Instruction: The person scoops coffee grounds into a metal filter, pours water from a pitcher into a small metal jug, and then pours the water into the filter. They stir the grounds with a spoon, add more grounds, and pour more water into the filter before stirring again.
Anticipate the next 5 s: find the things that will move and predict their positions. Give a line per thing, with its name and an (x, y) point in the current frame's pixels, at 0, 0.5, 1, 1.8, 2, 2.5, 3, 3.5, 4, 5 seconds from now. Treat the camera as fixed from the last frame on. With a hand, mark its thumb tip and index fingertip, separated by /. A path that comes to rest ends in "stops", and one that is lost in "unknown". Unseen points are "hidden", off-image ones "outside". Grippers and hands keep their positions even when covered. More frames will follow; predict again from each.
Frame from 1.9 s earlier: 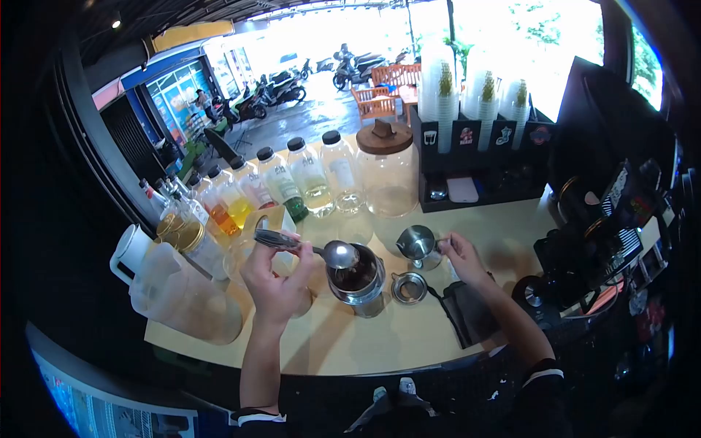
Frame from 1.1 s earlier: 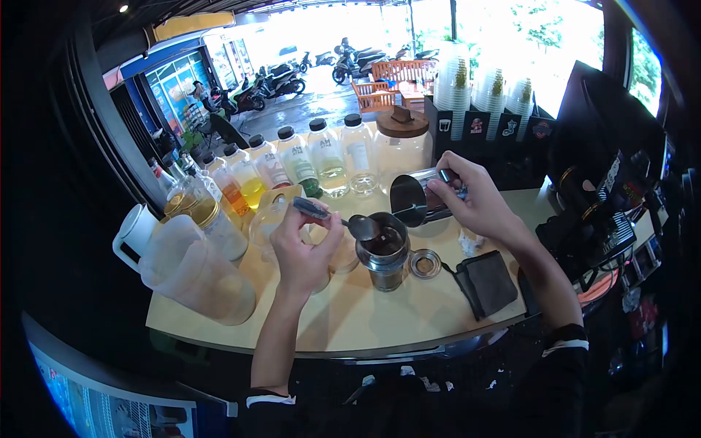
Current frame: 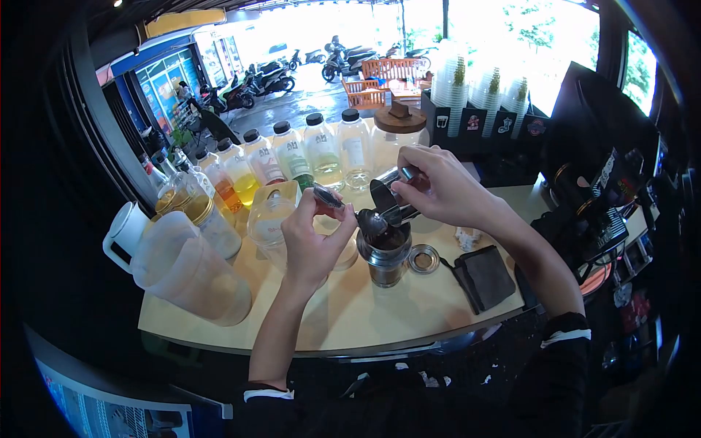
metal spoon: (354, 212) (335, 210) (341, 215) (329, 218) (330, 218) (338, 215) (342, 217) (352, 217) (369, 240) (360, 273)
small metal jug: (396, 195) (395, 196) (398, 192) (390, 199) (390, 197) (409, 194) (403, 202) (409, 197) (435, 211) (418, 300)
left hand: (348, 207)/(335, 196) (328, 206)/(315, 195) (338, 211)/(324, 201) (323, 213)/(310, 202) (323, 213)/(312, 203) (335, 211)/(320, 204) (342, 213)/(326, 205) (348, 215)/(335, 208) (364, 250)/(366, 239) (332, 282)/(325, 255)
right hand: (394, 185)/(410, 174) (395, 183)/(412, 172) (395, 180)/(412, 169) (388, 190)/(408, 178) (386, 187)/(403, 175) (410, 187)/(426, 177) (405, 194)/(424, 182) (413, 185)/(426, 175) (443, 189)/(458, 191) (445, 282)/(449, 283)

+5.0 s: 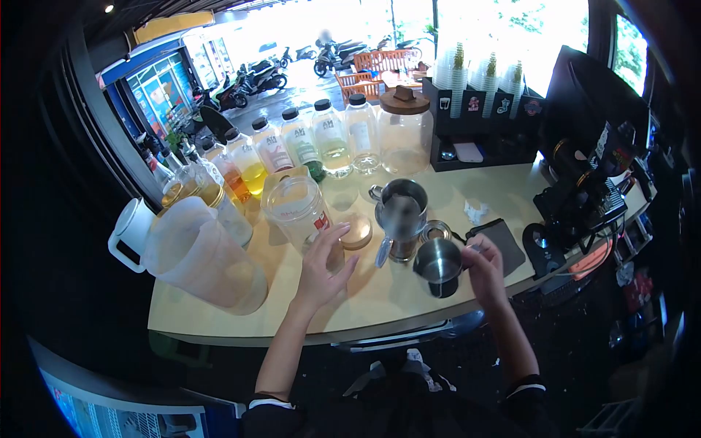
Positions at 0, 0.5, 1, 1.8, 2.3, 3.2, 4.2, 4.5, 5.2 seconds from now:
small metal jug: (439, 266) (325, 293) (298, 294) (294, 288) stops
large translucent plastic pitcher: (205, 257) (205, 257) (205, 257) (205, 258) (189, 276) (211, 266) (207, 263) stops
left hand: (356, 255)/(348, 227) (282, 324)/(265, 307) (219, 327)/(202, 313) (142, 245)/(154, 221) (149, 249)/(155, 223) (191, 242)/(196, 215) (189, 242)/(195, 216) stops
right hand: (464, 247)/(468, 248) (344, 274)/(350, 279) (318, 283)/(318, 290) (315, 280)/(317, 286) (313, 282)/(312, 288) stops

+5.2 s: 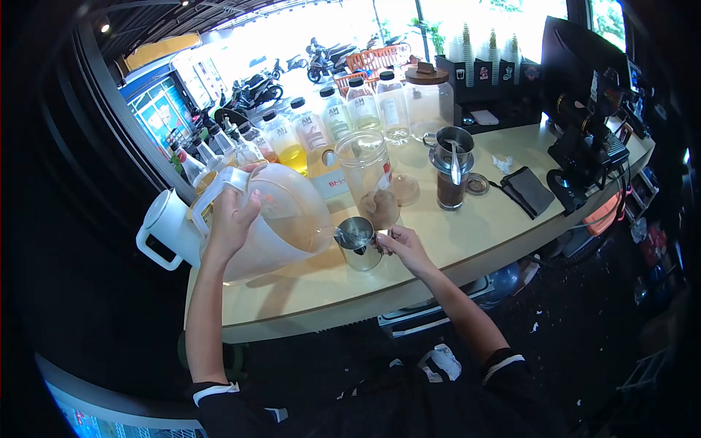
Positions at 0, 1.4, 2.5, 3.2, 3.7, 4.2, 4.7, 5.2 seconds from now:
metal spoon: (455, 164) (455, 164) (455, 164) (455, 164) (455, 164) (455, 140) (458, 124) (458, 122)
small metal jug: (358, 242) (357, 242) (358, 243) (481, 211) (516, 138) (496, 109) (490, 105) (488, 107)
left hand: (255, 191)/(257, 165) (213, 189)/(221, 166) (226, 247)/(220, 230) (426, 209)/(425, 191) (456, 179)/(439, 150) (454, 146)/(457, 128) (451, 126)/(456, 109) (451, 125)/(456, 108)
right hand: (379, 232)/(379, 242) (379, 232)/(378, 241) (382, 231)/(381, 237) (501, 196)/(504, 197) (531, 125)/(533, 128) (503, 90)/(508, 93) (487, 90)/(495, 92) (483, 94)/(491, 95)

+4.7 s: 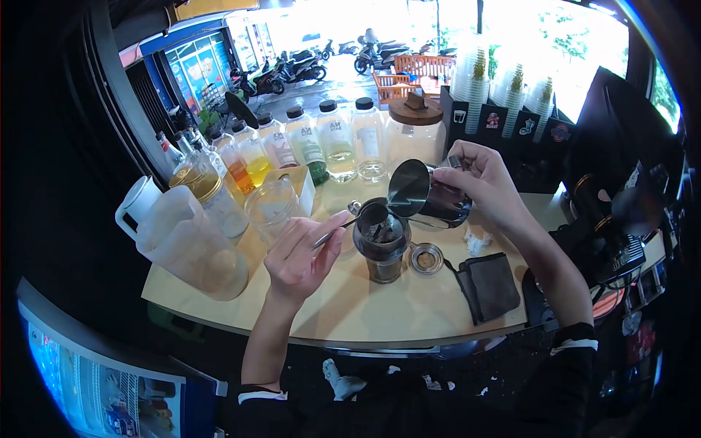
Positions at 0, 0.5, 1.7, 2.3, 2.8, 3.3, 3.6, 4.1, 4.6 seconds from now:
metal spoon: (344, 226) (340, 225) (343, 227) (381, 228) (400, 229) (401, 228) (403, 223) (413, 220) (415, 208)
small metal jug: (428, 195) (429, 195) (446, 210) (445, 219) (443, 226) stops
left hand: (339, 223)/(343, 206) (335, 223)/(339, 206) (344, 228)/(338, 216) (377, 238)/(380, 225) (398, 244)/(393, 228) (397, 247)/(353, 196) (395, 245)/(360, 194) (388, 248)/(369, 184) (393, 252)/(376, 189)
right hand: (436, 169)/(449, 174) (429, 174)/(443, 176) (458, 189)/(465, 195) (463, 211)/(466, 208) (410, 237)/(401, 222) (414, 235)/(409, 226) (425, 227)/(415, 223) (442, 198)/(428, 202) (434, 189)/(422, 193)

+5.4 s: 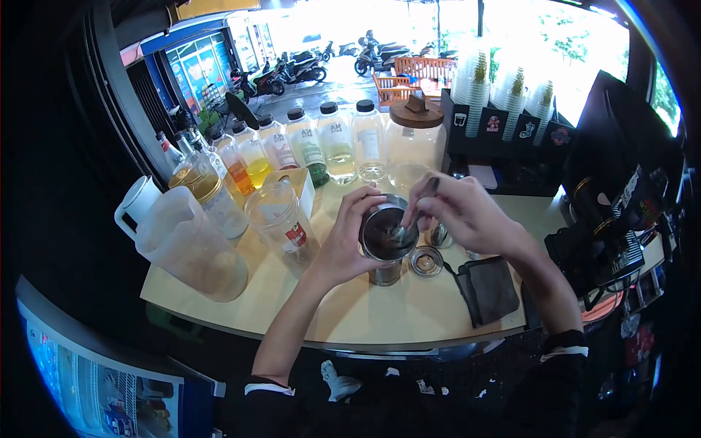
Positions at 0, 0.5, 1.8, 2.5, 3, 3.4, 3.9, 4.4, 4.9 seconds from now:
metal spoon: (412, 216) (404, 208) (425, 192) (478, 204) (457, 262) (453, 273) (444, 279) (437, 292) (440, 293)
metal coffee filter: (388, 228) (386, 225) (379, 214) (377, 219) (377, 224) (382, 224) (382, 228) stops
left hand: (393, 256)/(382, 194) (393, 252)/(380, 191) (384, 238)/(366, 179) (389, 235)/(361, 190) (389, 238)/(360, 195) (389, 243)/(367, 192) (384, 250)/(372, 198) (385, 250)/(370, 198) (390, 249)/(365, 203)
right hand: (426, 195)/(417, 199) (413, 183)/(406, 186) (460, 160)/(454, 155) (524, 196)/(510, 194) (483, 258)/(471, 257) (466, 275)/(460, 268) (447, 298)/(444, 288) (439, 321)/(440, 309) (470, 237)/(474, 226)

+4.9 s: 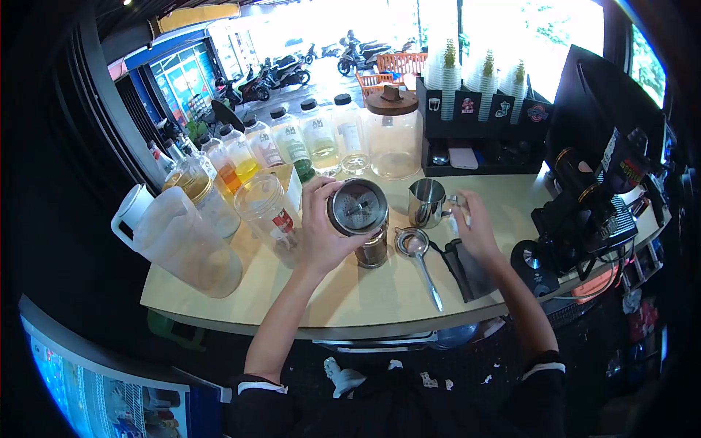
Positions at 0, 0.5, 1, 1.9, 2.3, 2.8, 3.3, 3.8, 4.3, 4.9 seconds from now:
small metal jug: (427, 203) (427, 202) (420, 188) (404, 187) (407, 183) (409, 175) (406, 172) (395, 167) (413, 161) (430, 200)
left hand: (371, 225)/(342, 182) (364, 224)/(340, 183) (368, 214)/(345, 178) (371, 215)/(347, 176) (371, 218)/(346, 176) (370, 219)/(342, 177) (371, 219)/(338, 179) (376, 219)/(339, 182) (372, 211)/(335, 173) (371, 214)/(337, 181)
right hand: (450, 213)/(454, 202) (445, 194)/(442, 199) (443, 162)/(446, 172) (407, 162)/(420, 169) (408, 158)/(424, 164) (407, 149)/(422, 156) (401, 146)/(414, 148) (392, 139)/(402, 143) (421, 128)/(429, 139) (444, 177)/(448, 183)

